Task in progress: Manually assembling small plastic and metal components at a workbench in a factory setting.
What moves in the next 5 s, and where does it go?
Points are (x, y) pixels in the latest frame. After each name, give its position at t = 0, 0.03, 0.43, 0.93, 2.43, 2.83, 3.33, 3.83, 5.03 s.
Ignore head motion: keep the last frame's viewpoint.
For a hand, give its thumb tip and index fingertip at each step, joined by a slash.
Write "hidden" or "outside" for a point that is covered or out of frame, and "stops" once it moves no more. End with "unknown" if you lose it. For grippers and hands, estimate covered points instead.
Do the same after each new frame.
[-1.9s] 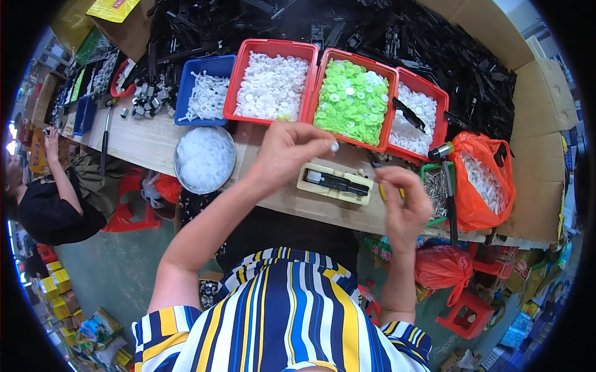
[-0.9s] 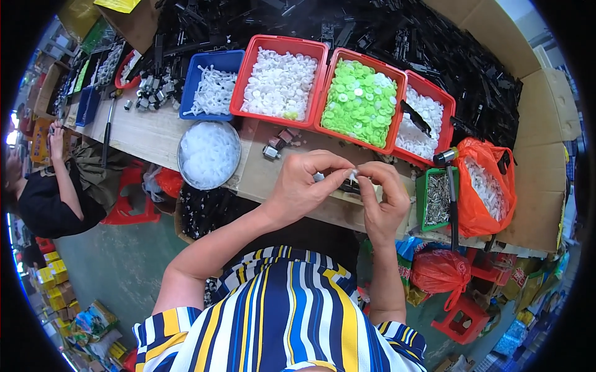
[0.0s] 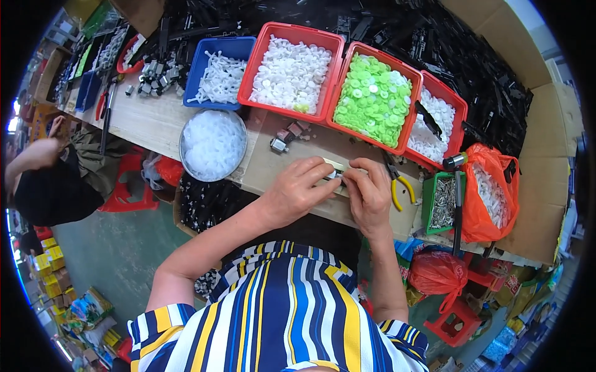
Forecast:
small green plastic gear: hidden hidden hidden hidden (378, 137) (385, 168) (382, 170) (377, 169) (352, 183)
left hand: (327, 195)/(337, 179) (327, 196)/(338, 180) (328, 197)/(340, 181) (354, 148)/(358, 139) (373, 136)/(372, 130) (377, 168)/(379, 161) (373, 170)/(375, 164) (368, 169)/(371, 163) (344, 194)/(351, 174)
right hand: (345, 180)/(348, 173) (346, 180)/(348, 173) (348, 180)/(351, 173) (441, 205)/(445, 199) (406, 180)/(411, 175) (386, 180)/(396, 175) (383, 184)/(391, 179) (377, 186)/(384, 180) (355, 191)/(360, 185)

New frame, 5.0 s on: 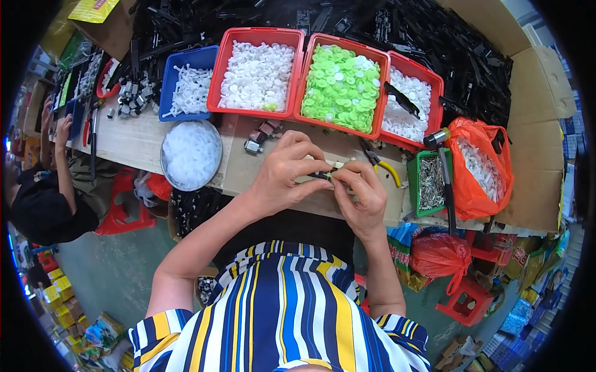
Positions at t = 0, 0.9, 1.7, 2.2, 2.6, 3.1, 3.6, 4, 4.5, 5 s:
small white plastic gear: hidden hidden hidden hidden hidden hidden hidden hidden (361, 155) (350, 164)
left hand: (323, 186)/(327, 165) (306, 193)/(316, 175) (302, 192)/(316, 174) (303, 193)/(317, 173) (307, 192)/(314, 176) (315, 185)/(319, 179) (314, 188)/(318, 181) (324, 181)/(326, 173) (346, 159)/(350, 149) (344, 157)/(350, 156)
right hand: (335, 181)/(338, 175) (331, 178)/(332, 172) (330, 179)/(332, 173) (332, 179)/(332, 173) (331, 179)/(331, 173) (382, 167)/(382, 149) (379, 167)/(375, 142) (375, 158)/(371, 148) (369, 160)/(371, 156) (431, 186)/(433, 178)

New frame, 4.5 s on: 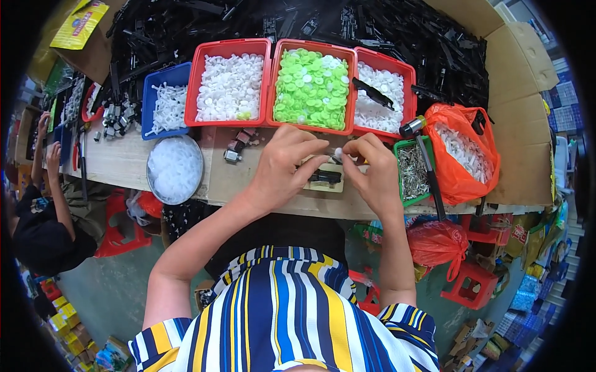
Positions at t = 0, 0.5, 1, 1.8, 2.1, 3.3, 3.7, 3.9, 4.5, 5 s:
small white plastic gear: (338, 153) (326, 162) (318, 164) (318, 179) (319, 180) (318, 187) (314, 189) (313, 191) (313, 174) (307, 173)
left hand: (323, 158)/(326, 148) (320, 156)/(326, 154) (310, 157)/(316, 161) (310, 171)/(315, 177) (312, 170)/(318, 177) (316, 180)/(314, 186) (313, 182)/(309, 188) (313, 180)/(311, 186) (306, 190)/(305, 170) (295, 196)/(306, 178)
right hand: (347, 157)/(349, 152) (414, 175)/(416, 167) (403, 174)/(404, 170) (323, 192)/(326, 190) (326, 191)/(328, 191) (322, 196)/(326, 206) (325, 189)/(328, 189) (322, 194)/(322, 186) (320, 180)/(322, 174) (318, 178)/(318, 174)

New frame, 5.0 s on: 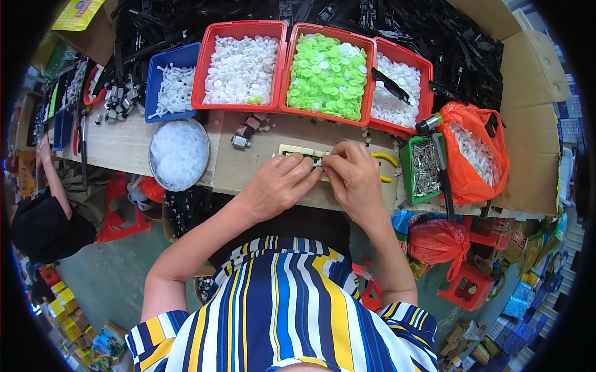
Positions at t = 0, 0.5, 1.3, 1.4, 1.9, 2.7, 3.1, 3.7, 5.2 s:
long white plastic piece: hidden hidden hidden hidden hidden hidden (473, 144) (441, 140) (330, 172)
small white plastic connecting rod: hidden hidden hidden hidden hidden hidden (167, 78) hidden (306, 158)
left hand: (304, 186)/(316, 168) (299, 181)/(313, 166) (176, 79)/(177, 74) (175, 73)/(175, 65) (180, 65)/(178, 61) (197, 84)/(199, 71) (181, 72)/(179, 69) (194, 143)/(192, 137) (304, 163)/(308, 158)
right hand: (329, 169)/(329, 164) (458, 142)/(461, 138) (480, 140)/(479, 139) (479, 142)/(478, 141) (476, 144)/(476, 142) (470, 144)/(471, 142) (477, 145)/(476, 142) (447, 141)/(448, 136) (332, 185)/(337, 165)

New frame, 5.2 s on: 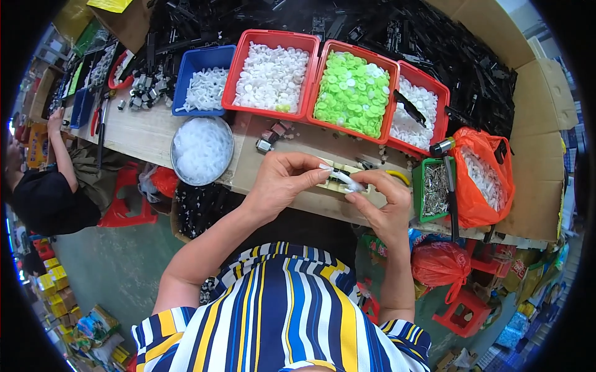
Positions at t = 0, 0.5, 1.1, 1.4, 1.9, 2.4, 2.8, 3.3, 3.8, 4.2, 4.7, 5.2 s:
long white plastic piece: (350, 182) (352, 184) (364, 178) (355, 182) (364, 181) (360, 180) (360, 180) hidden hidden hidden hidden hidden
small white plastic connecting rod: (327, 168) (333, 175) (339, 171) hidden hidden hidden hidden hidden hidden hidden hidden hidden
black plastic housing cover: (410, 109) (410, 109) (410, 109) (410, 109) (410, 109) (418, 103) (375, 163) (339, 175) stops
mallet with yellow and black head: (451, 179) (451, 179) (451, 179) (451, 179) (451, 179) (451, 179) (451, 179) (451, 179) (451, 179) (449, 177) (397, 198) (410, 190)
left hand: (325, 173)/(328, 169) (326, 182)/(332, 163) (329, 180)/(332, 166) (337, 181)/(339, 171) (334, 182)/(344, 175) (336, 173)/(341, 160) (334, 155)/(341, 146) (307, 155)/(307, 137) (321, 180)/(327, 163) (325, 194)/(338, 175) stops
right hand: (349, 197)/(355, 178) (353, 199)/(358, 181) (368, 195)/(372, 179) (361, 195)/(364, 179) (369, 187)/(373, 176) (415, 116)/(421, 102) (374, 173)/(385, 148) (344, 188)/(352, 171) (341, 186)/(345, 169) (447, 175)/(454, 174) (405, 199)/(406, 180) (407, 195)/(412, 167)

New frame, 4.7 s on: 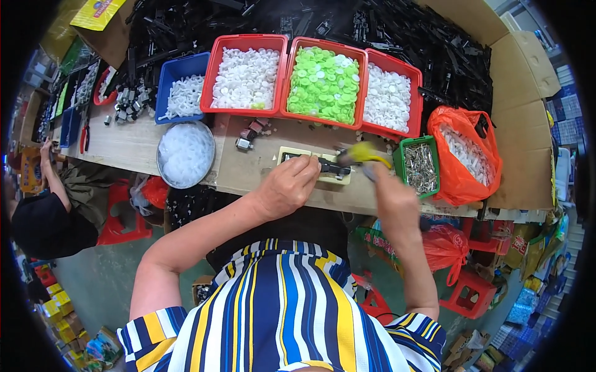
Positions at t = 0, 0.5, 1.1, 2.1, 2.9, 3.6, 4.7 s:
black plastic housing cover: (328, 166) (328, 166) (328, 166) (328, 166) (330, 166) (308, 160) (320, 174)
black plastic housing with motor: (323, 169) (323, 169) (323, 169) (323, 169) (331, 169) (308, 160) (319, 173)
mallet with yellow and black head: (376, 179) (384, 168) (334, 171) (371, 194) (441, 157) stops
yellow-handled pliers: (369, 163) (369, 163) (369, 163) (369, 163) (369, 163) (360, 159) (354, 184)
left hand: (307, 182)/(315, 164) (310, 185)/(317, 165) (313, 195)/(321, 171) (309, 187)/(315, 166) (313, 176)/(320, 161) (313, 169)/(314, 151) (325, 177)/(323, 189)
right hand: (386, 181)/(384, 161) (385, 175)/(385, 145) (345, 171)/(327, 143) (382, 194)/(375, 171) (435, 157)/(442, 143) (369, 175)/(371, 165) (360, 204)/(358, 194)

